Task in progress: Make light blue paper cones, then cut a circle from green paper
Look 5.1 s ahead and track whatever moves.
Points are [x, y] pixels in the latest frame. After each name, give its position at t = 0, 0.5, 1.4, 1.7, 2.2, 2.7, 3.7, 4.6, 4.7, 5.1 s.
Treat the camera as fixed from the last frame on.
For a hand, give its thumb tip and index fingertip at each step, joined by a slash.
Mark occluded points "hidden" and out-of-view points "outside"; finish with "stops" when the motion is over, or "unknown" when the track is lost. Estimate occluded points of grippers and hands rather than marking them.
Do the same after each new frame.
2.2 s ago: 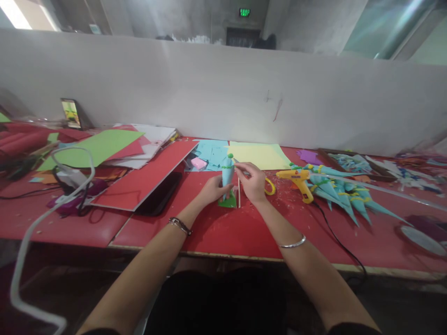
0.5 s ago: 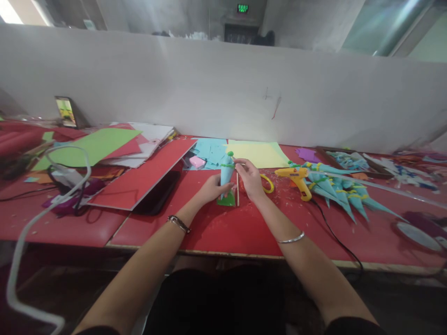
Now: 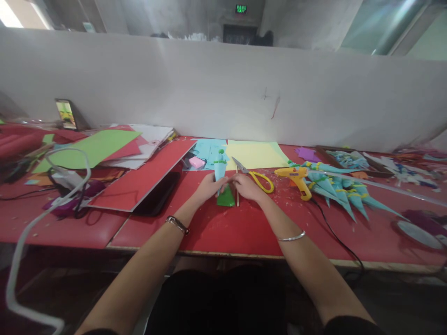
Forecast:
small green plastic packet: [226, 197] [223, 205] [218, 208] hidden hidden hidden hidden hidden hidden hidden
left hand: [228, 178]/[223, 188] [233, 183]/[226, 189] [235, 183]/[229, 191] [231, 180]/[223, 190] [224, 178]/[220, 190] [225, 180]/[220, 190] [226, 174]/[221, 184] [229, 177]/[231, 181] [228, 177]/[231, 181] [231, 180]/[228, 188]
right hand: [233, 183]/[225, 185] [231, 188]/[223, 190] [226, 193]/[222, 197] [230, 182]/[223, 179] [228, 187]/[225, 186] [228, 187]/[227, 188] [226, 177]/[225, 178] [239, 165]/[237, 165] stops

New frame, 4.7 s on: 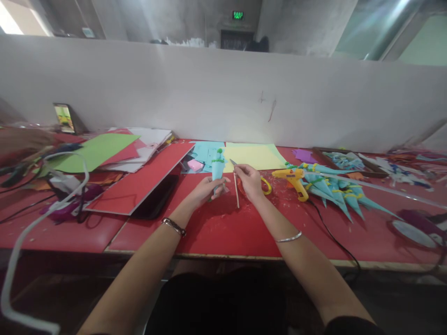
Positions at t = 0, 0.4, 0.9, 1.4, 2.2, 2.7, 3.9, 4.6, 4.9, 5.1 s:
light blue paper cone with green decorations: [218, 169] [222, 171] [227, 177] [237, 172] [233, 175] [229, 181] [227, 174] stops
left hand: [227, 179]/[229, 183] [229, 182]/[226, 190] [233, 190]/[228, 198] [231, 192]/[232, 193] [220, 179]/[224, 177] [234, 194]/[228, 189] [229, 184]/[223, 190] [228, 181]/[223, 190] [229, 180]/[221, 191] [231, 180]/[222, 193]
right hand: [236, 168]/[234, 168] [235, 168]/[234, 166] [236, 168]/[234, 167] [247, 162]/[248, 160] [244, 164]/[244, 163] [233, 170]/[232, 169] [242, 165]/[241, 161] [242, 163]/[240, 164] [236, 166]/[236, 167] [235, 168]/[235, 168]

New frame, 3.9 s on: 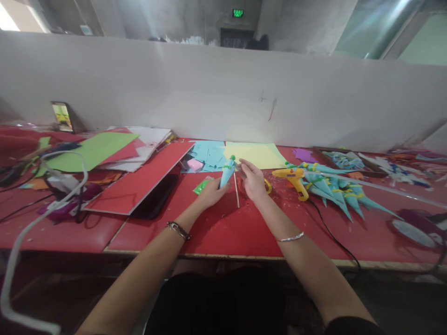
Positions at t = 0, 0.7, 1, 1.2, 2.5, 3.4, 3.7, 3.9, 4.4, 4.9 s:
light blue paper cone with green decorations: [227, 173] [225, 170] [225, 169] [227, 170] [227, 174] [228, 174] [220, 166] [210, 164] stops
left hand: [229, 184]/[223, 190] [228, 181]/[223, 189] [229, 179]/[221, 190] [230, 180]/[222, 193] [233, 184]/[224, 192] [234, 185]/[226, 191] [226, 173]/[222, 185] [219, 167]/[221, 176] [217, 166]/[218, 177] [220, 167]/[222, 177]
right hand: [242, 164]/[241, 161] [242, 163]/[240, 163] [236, 166]/[236, 166] [235, 167]/[235, 167] [232, 168]/[229, 166] [233, 167]/[232, 166] [237, 165]/[234, 165] [223, 179]/[221, 175] [224, 177]/[221, 175] [232, 169]/[224, 168]

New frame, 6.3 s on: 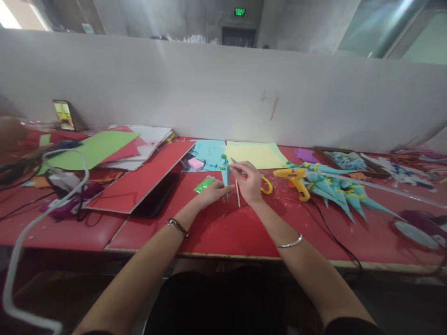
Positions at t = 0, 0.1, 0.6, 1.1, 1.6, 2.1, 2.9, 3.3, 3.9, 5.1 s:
light blue paper cone with green decorations: [226, 174] [226, 174] [227, 175] [226, 175] [227, 175] [228, 175] [237, 172] [235, 179] [234, 180] [231, 190]
small green plastic packet: [204, 184] [204, 184] [204, 184] [204, 184] [204, 184] [204, 184] [204, 184] [213, 184] [218, 176] [221, 177]
left hand: [237, 187]/[229, 196] [237, 187]/[230, 197] [237, 191]/[228, 198] [238, 191]/[230, 197] [238, 192]/[230, 197] [237, 192]/[231, 197] [225, 173]/[223, 175] [221, 187]/[210, 175] [224, 178]/[218, 170] [223, 180]/[227, 170]
right hand: [233, 168]/[228, 168] [231, 169]/[227, 168] [229, 172]/[227, 168] [231, 170]/[230, 166] [230, 170]/[229, 162] [228, 171]/[230, 163] [237, 165]/[241, 157] [231, 173]/[232, 170] [229, 179]/[231, 175] [225, 176]/[224, 175]

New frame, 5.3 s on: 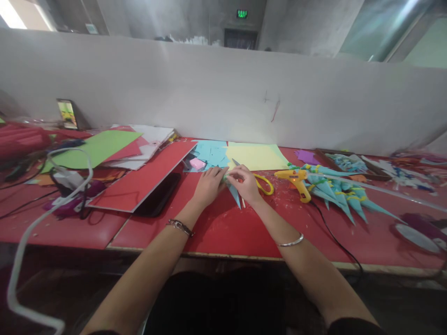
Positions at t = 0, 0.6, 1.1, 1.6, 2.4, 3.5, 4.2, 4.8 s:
light blue paper cone with green decorations: [233, 192] [233, 192] [233, 192] [236, 188] [229, 173] [232, 173] [231, 173] [210, 161]
small green plastic packet: [223, 179] [210, 180] [199, 181] [199, 181] [199, 181] [199, 181] [199, 181] hidden
left hand: [225, 182]/[229, 170] [212, 183]/[210, 168] [229, 181]/[219, 191] [237, 185]/[222, 182] [230, 177]/[223, 163] [235, 181]/[235, 170] [233, 179]/[233, 166] [212, 167]/[205, 154]
right hand: [228, 177]/[227, 177] [242, 165]/[241, 173] [237, 169]/[236, 170] [240, 169]/[238, 170] [239, 169]/[234, 168] [232, 173]/[227, 172] [234, 171]/[231, 169] [239, 169]/[235, 169]

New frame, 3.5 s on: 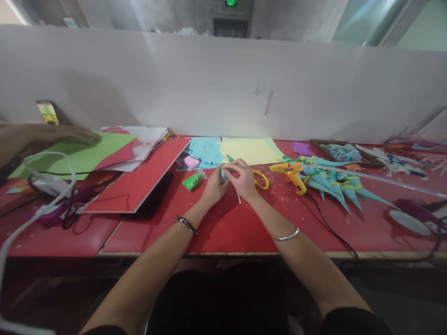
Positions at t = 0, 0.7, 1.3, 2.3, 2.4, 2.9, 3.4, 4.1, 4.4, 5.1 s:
light blue paper cone with green decorations: [224, 170] [223, 170] [200, 159] [215, 166] [215, 166] [218, 168] [216, 165] stops
small green plastic packet: [193, 181] [193, 181] hidden [216, 175] [217, 175] [218, 177] [219, 176] [218, 176] [220, 184] [220, 184]
left hand: [230, 177]/[228, 166] [227, 176]/[226, 163] [205, 165]/[197, 152] [224, 179]/[216, 157] [225, 178]/[217, 156] [228, 181]/[220, 158] [227, 178]/[218, 156] [227, 177]/[214, 155] [225, 172]/[214, 154] [222, 169]/[217, 156]
right hand: [225, 170]/[220, 169] [227, 168]/[223, 166] [232, 166]/[228, 166] [228, 174]/[224, 169] [226, 174]/[223, 170] [222, 175]/[220, 175] [229, 168]/[226, 170] [232, 165]/[229, 167] [234, 164]/[228, 164] [235, 165]/[230, 163]

